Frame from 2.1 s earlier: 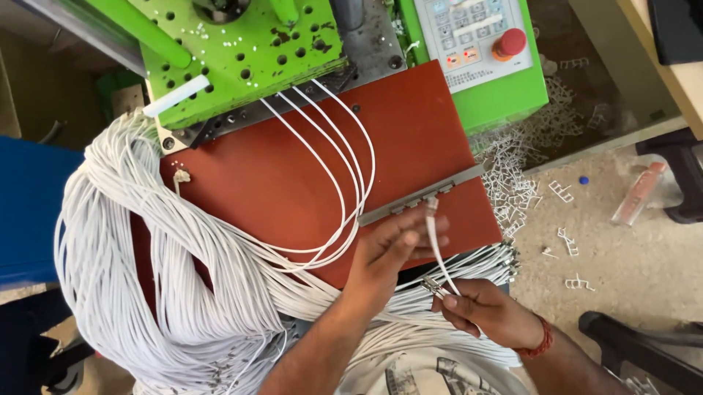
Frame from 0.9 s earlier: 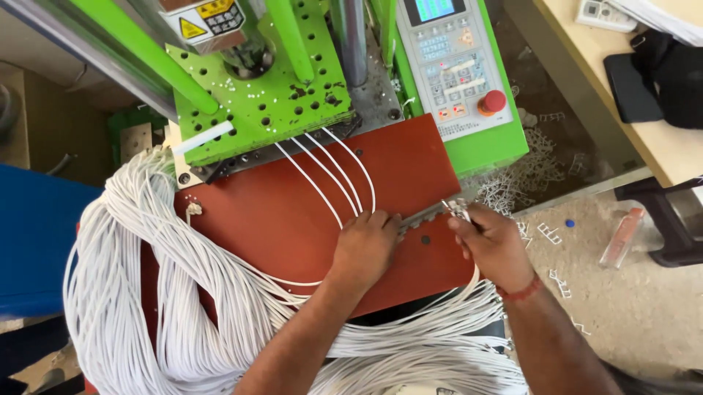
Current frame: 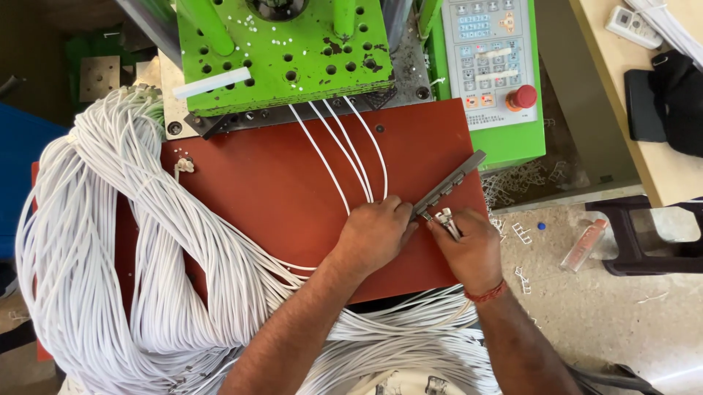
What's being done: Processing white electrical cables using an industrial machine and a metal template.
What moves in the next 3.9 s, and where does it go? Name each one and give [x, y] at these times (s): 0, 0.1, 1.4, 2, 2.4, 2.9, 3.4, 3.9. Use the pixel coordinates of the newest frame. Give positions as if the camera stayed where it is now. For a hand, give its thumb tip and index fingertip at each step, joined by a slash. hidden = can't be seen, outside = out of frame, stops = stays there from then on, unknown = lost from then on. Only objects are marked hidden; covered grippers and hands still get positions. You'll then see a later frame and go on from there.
bunch of four white cables: [464, 280] [463, 281] [474, 265] stops
right hand: [431, 225]/[450, 231] [429, 224]/[447, 231] [459, 215]/[461, 214] [452, 202]/[457, 195] [465, 200]/[470, 190] [473, 197]/[474, 191] [475, 203]/[479, 195] [470, 203]/[474, 195]

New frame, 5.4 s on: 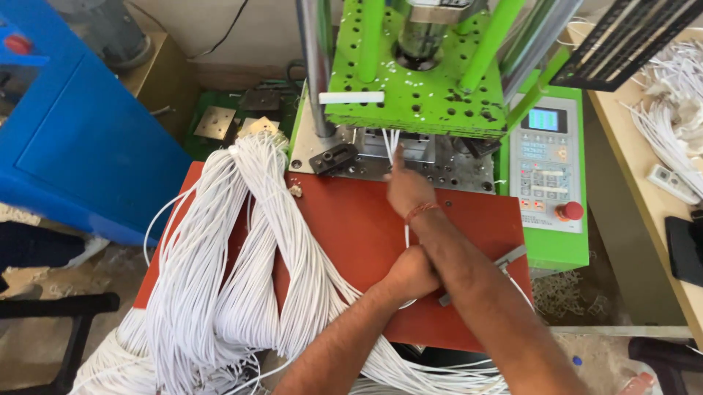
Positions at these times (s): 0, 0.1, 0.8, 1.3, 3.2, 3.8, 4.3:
bunch of four white cables: [404, 219] [410, 225] [414, 262] [416, 286] [340, 321] [374, 370] [357, 384]
left hand: [451, 269]/[451, 264] [452, 271]/[446, 268] [375, 259]/[375, 248] [402, 247]/[412, 249] [351, 324]/[343, 346] [402, 386]/[377, 388] [377, 382]/[371, 390]
right hand: [381, 180]/[405, 145] [406, 182]/[404, 158] [393, 242]/[389, 216] [425, 243]/[431, 209] [570, 379]/[571, 337] [426, 372]/[431, 365] unknown

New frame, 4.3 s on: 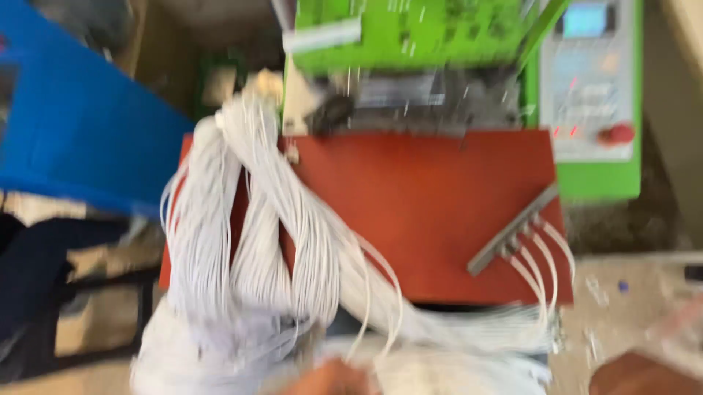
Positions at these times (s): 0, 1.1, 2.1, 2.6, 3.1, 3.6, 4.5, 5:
gray slotted metal template bar: [512, 229] [512, 229] [512, 229] [515, 236] [572, 273] [462, 180] hidden hidden
gray slotted metal template bar: [416, 116] [416, 116] [452, 156] [478, 156] stops
bunch of four white cables: [547, 280] [547, 280] [547, 280] [562, 283] [603, 328] [509, 264] [456, 201] [466, 205]

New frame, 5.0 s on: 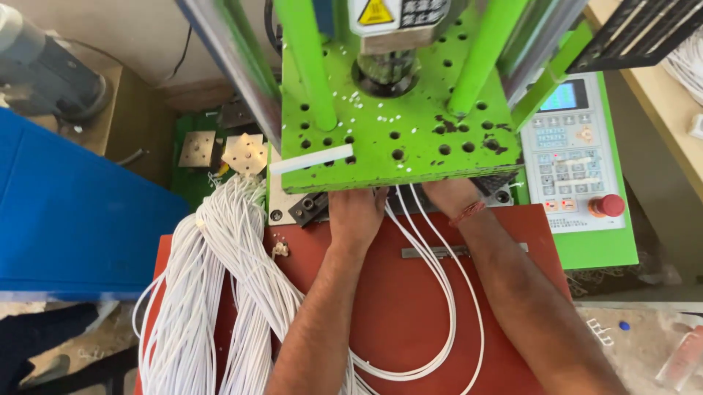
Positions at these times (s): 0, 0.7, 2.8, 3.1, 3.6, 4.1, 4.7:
bunch of four white cables: [455, 302] [446, 298] [453, 319] stops
left hand: [385, 188]/[372, 169] [376, 186]/[380, 167] outside/[364, 372] outside/[361, 385] outside/[369, 381] outside outside
right hand: [425, 166]/[420, 148] [387, 191]/[387, 173] outside/[506, 377] [494, 364]/[498, 345] outside/[503, 375] outside outside

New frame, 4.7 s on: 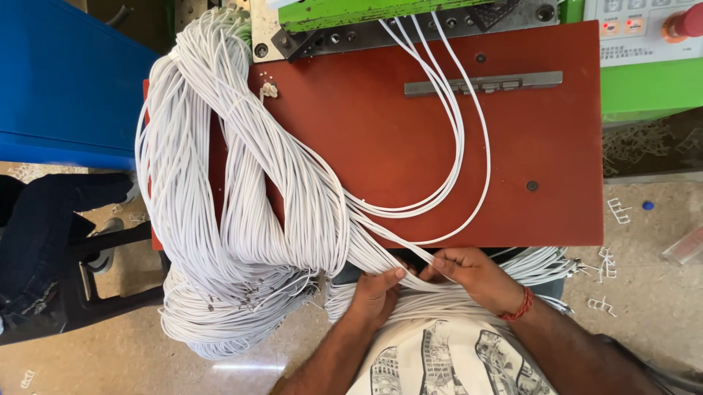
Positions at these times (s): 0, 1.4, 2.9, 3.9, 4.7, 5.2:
gray slotted metal template bar: [483, 83] [483, 83] [492, 78] [465, 58] stops
bunch of four white cables: [417, 253] [491, 217] [544, 234] [512, 209] [514, 196] [515, 195]
left hand: [402, 273]/[400, 256] [489, 279]/[483, 276] [463, 94]/[452, 66] [428, 109]/[423, 88] stops
right hand: [435, 260]/[427, 275] [580, 289]/[540, 262] [542, 141]/[525, 140] [453, 101]/[462, 95] [471, 87]/[477, 77] [469, 83]/[475, 79]

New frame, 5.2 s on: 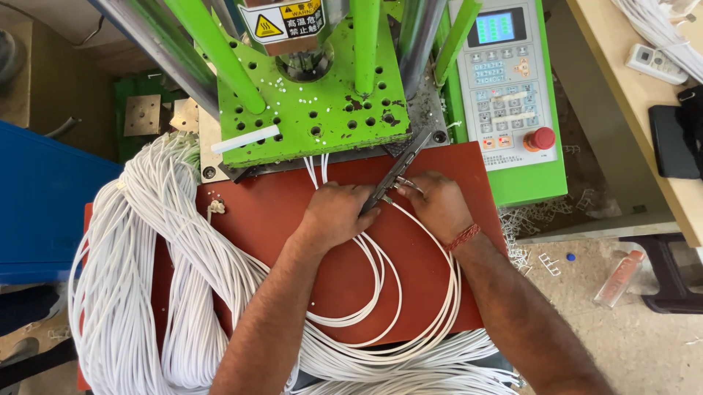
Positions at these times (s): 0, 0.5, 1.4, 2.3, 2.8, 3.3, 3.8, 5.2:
gray slotted metal template bar: [395, 173] [396, 172] [400, 170] [409, 175] [409, 178] [411, 180] [414, 189] [414, 189]
bunch of four white cables: [382, 282] [382, 282] [382, 282] [382, 282] [382, 282] [382, 282] [382, 282] [393, 269]
bunch of four white cables: [454, 285] [452, 285] [462, 281] [471, 287] stops
left hand: [375, 213]/[366, 199] [376, 214]/[367, 200] [379, 212]/[371, 197] [383, 215]/[378, 200] [386, 219]/[380, 206] [393, 222]/[389, 207] [371, 188]/[364, 165] [345, 166]/[352, 163]
right hand: [402, 190]/[407, 185] [396, 189]/[402, 179] [418, 180]/[419, 174] [440, 179]/[442, 167] [436, 173]/[434, 166] [433, 174]/[431, 170] [452, 156]/[453, 149] [464, 155]/[461, 148]

